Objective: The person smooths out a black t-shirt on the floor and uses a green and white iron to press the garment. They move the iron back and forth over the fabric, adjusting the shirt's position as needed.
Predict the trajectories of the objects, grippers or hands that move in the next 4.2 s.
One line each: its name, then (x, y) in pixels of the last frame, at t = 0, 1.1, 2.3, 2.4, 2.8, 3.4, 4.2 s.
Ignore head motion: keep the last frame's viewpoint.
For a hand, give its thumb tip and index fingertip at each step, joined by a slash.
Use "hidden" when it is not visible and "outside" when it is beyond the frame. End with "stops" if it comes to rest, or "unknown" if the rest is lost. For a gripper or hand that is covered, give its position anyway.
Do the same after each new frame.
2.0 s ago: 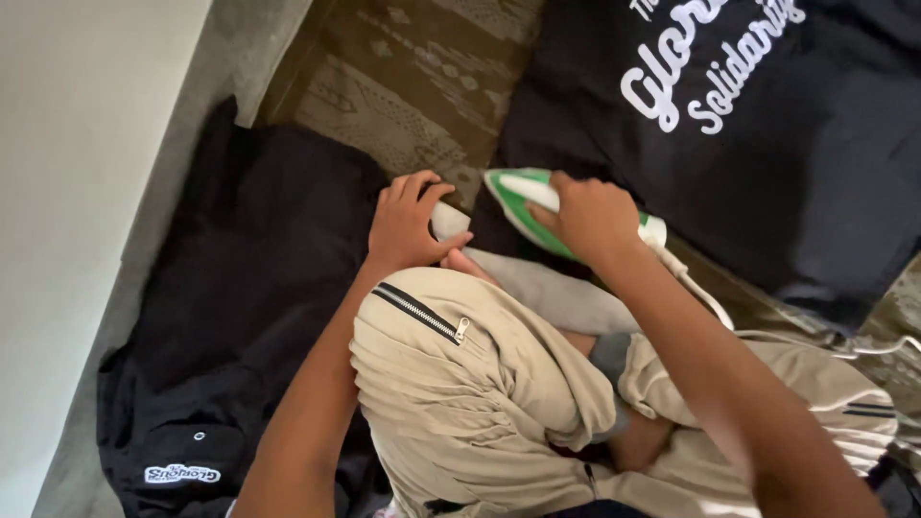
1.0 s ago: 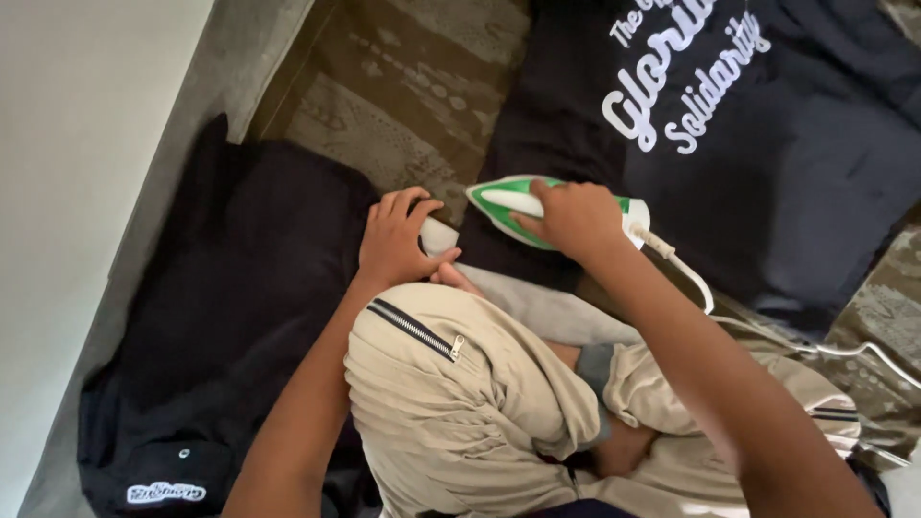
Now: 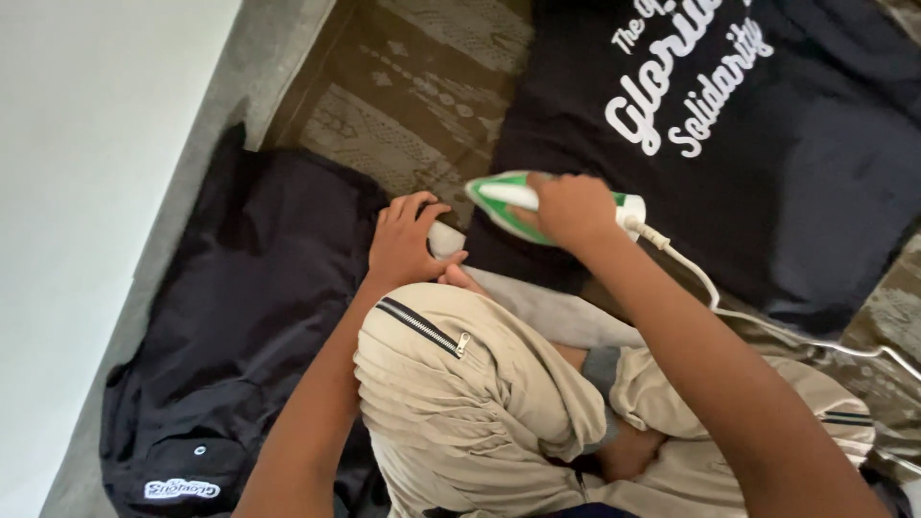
green and white iron: (551, 210) (549, 199) (554, 227) (558, 215) (559, 210) (604, 244) (585, 231)
right hand: (516, 210)/(532, 184) (509, 183)/(542, 169) (512, 236)/(532, 208) (518, 213)/(541, 187) (516, 202)/(544, 185) (566, 240)/(593, 225) (543, 226)/(571, 208)

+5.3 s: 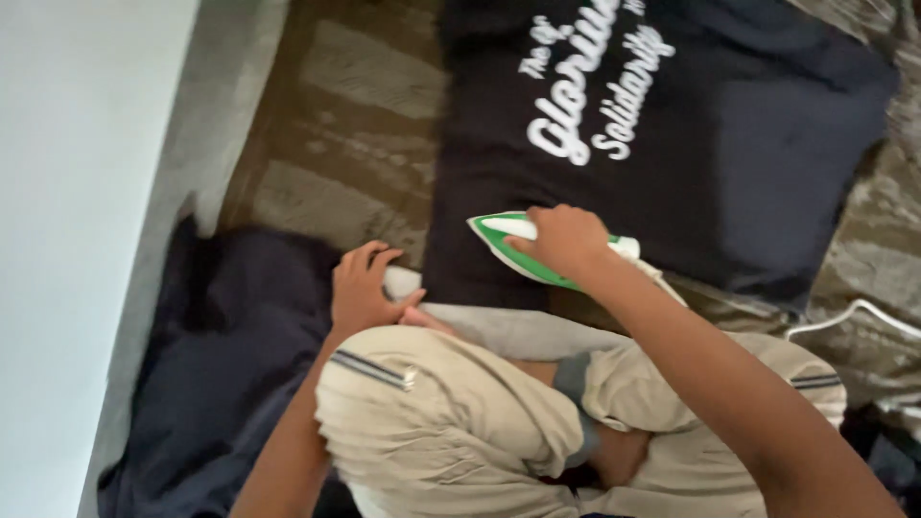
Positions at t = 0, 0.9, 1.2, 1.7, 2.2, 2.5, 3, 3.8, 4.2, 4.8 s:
green and white iron: (551, 249) outside (889, 374) (894, 361) stops
black t-shirt with large white lettering: (655, 115) (655, 115) (655, 115) (655, 115) (649, 109) (663, 116) (651, 162) (635, 186) (634, 200) (632, 194)
left hand: (420, 294)/(399, 252) (652, 237)/(645, 230) (654, 235)/(642, 238) (463, 160)/(438, 150) (454, 140)/(430, 142) (449, 132)/(452, 140) (469, 160)/(425, 175) (446, 222)/(416, 215) (437, 246)/(405, 232) (587, 216)/(583, 175)
right hand: (508, 240)/(533, 223) outside (899, 387)/(904, 389) (789, 302)/(800, 283) (686, 277)/(699, 268) (735, 266)/(737, 264) (716, 306)/(715, 313) (719, 302)/(725, 313) (720, 322)/(723, 316) (772, 223)/(781, 215)

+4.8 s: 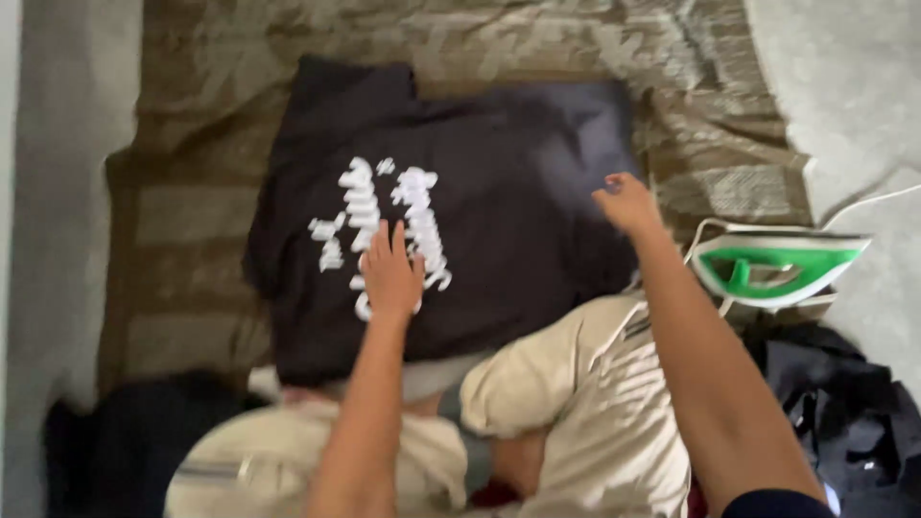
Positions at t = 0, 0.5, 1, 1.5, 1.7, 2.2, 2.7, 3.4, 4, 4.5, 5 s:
black t-shirt with large white lettering: (449, 223) (443, 218) (442, 206) (442, 213) (432, 206) (439, 210) (440, 207) (443, 214) (429, 203) (440, 216) (440, 216)
left hand: (419, 257)/(400, 225) (440, 252)/(428, 220) (439, 257)/(424, 222) (434, 250)/(418, 216) (435, 252)/(418, 219) (435, 252)/(418, 218) (437, 251)/(420, 217) (431, 252)/(416, 217) (433, 252)/(416, 218) (432, 253)/(418, 219) (439, 257)/(425, 222)
right hand: (598, 193)/(608, 182) (627, 104)/(646, 113) (558, 71)/(560, 65) (378, 69)/(411, 77) (400, 63)/(415, 44) (379, 30)/(419, 29) (364, 47)/(348, 36) (342, 76)/(357, 19) (299, 71)/(289, 59) (298, 134)/(307, 97) (361, 138)/(363, 104)

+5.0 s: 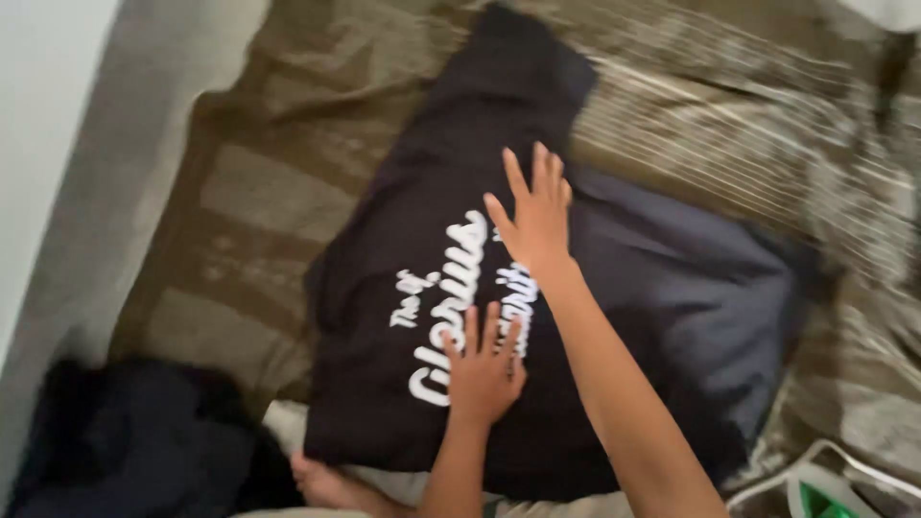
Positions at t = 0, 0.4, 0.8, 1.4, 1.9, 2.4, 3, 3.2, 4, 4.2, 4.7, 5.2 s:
green and white iron: (838, 495) (838, 495) (838, 495) (838, 495) (838, 495) (838, 495) (838, 495) (838, 495) outside outside (789, 416) (803, 394)
black t-shirt with large white lettering: (532, 295) (532, 295) (532, 295) (530, 284) (543, 307) (543, 312) (547, 327) stops
left hand: (520, 362)/(522, 318) (515, 359)/(524, 318) (520, 361)/(529, 321) (352, 290)/(331, 270) (343, 296)/(303, 304) (321, 297)/(284, 308) (340, 321)/(277, 318) (465, 359)/(447, 331) (612, 414)/(613, 372) (609, 415)/(614, 370) (616, 427)/(619, 374) (615, 421)/(620, 370)
right hand: (496, 197)/(515, 156) (699, 269)/(738, 251) (666, 317)/(707, 283) (711, 392)/(720, 402) (726, 404)/(735, 411) (736, 413)/(749, 435) (756, 422)/(761, 447) (796, 470)/(782, 462) outside outside (692, 346)/(731, 349) (712, 325)/(763, 339)

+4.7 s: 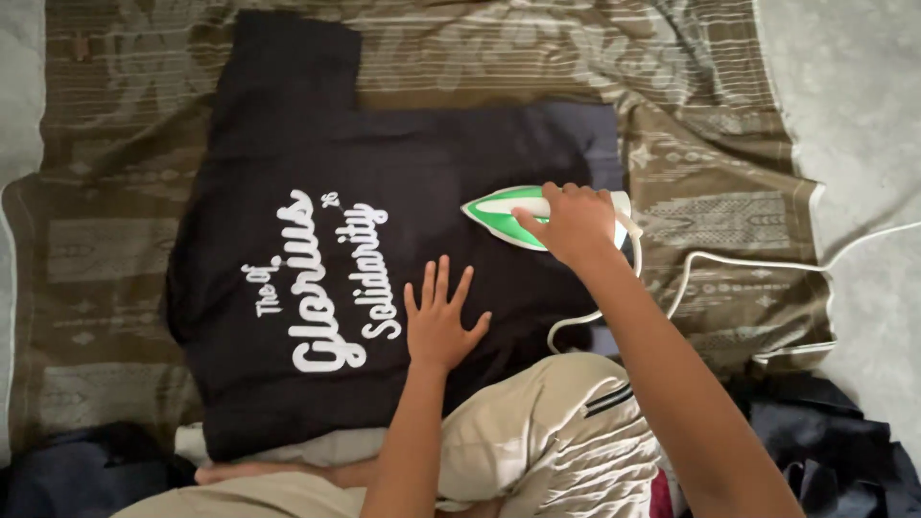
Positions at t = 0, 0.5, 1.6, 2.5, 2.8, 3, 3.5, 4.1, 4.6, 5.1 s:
green and white iron: (547, 217) (559, 200) (552, 178) (565, 158) (550, 161) (546, 147) (512, 150) (536, 159) (468, 149) (568, 177)
right hand: (515, 215)/(555, 206) (533, 193)/(576, 185) (531, 162)/(576, 158) (552, 150)/(593, 145) (530, 164)/(567, 148) (526, 136)/(568, 130) (482, 157)/(519, 135) (514, 176)/(548, 147) (429, 142)/(475, 136) (542, 167)/(591, 183)

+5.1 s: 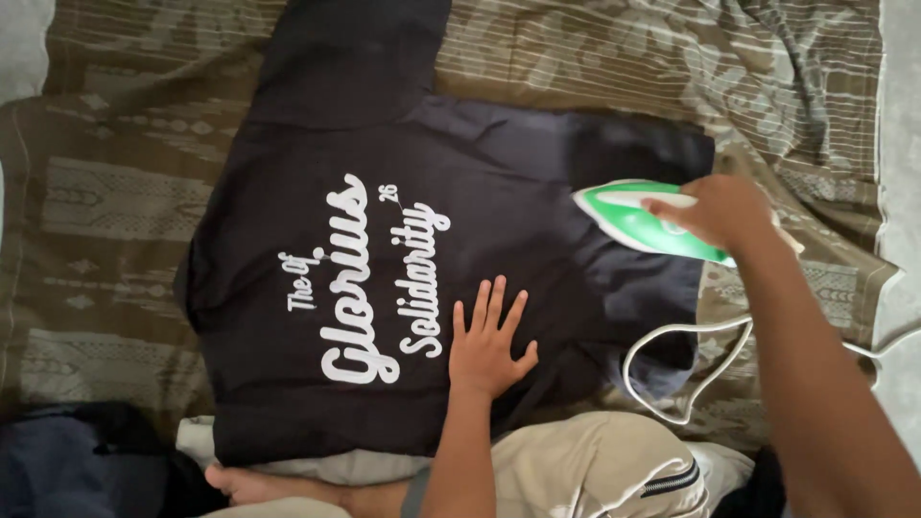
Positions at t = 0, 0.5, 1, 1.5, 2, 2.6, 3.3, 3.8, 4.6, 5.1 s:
green and white iron: (669, 220) (526, 192) (497, 175) (604, 169) (679, 203) (635, 201) (476, 181) (459, 176) (380, 168) (338, 172)
left hand: (533, 345)/(524, 291) (531, 344)/(523, 289) (533, 342)/(526, 290) (533, 344)/(526, 291) (534, 343)/(527, 291) (532, 345)/(525, 291) (534, 350)/(525, 294) (356, 297)/(325, 255) (355, 297)/(318, 255) (354, 295)/(318, 255)
right hand: (641, 202)/(685, 228) (482, 176)/(529, 170) (454, 150)/(502, 151) (566, 129)/(620, 150) (655, 182)/(692, 201) (601, 199)/(641, 186) (434, 162)/(488, 160) (415, 179)/(475, 159) (336, 170)/(392, 144) (295, 186)/(337, 140)

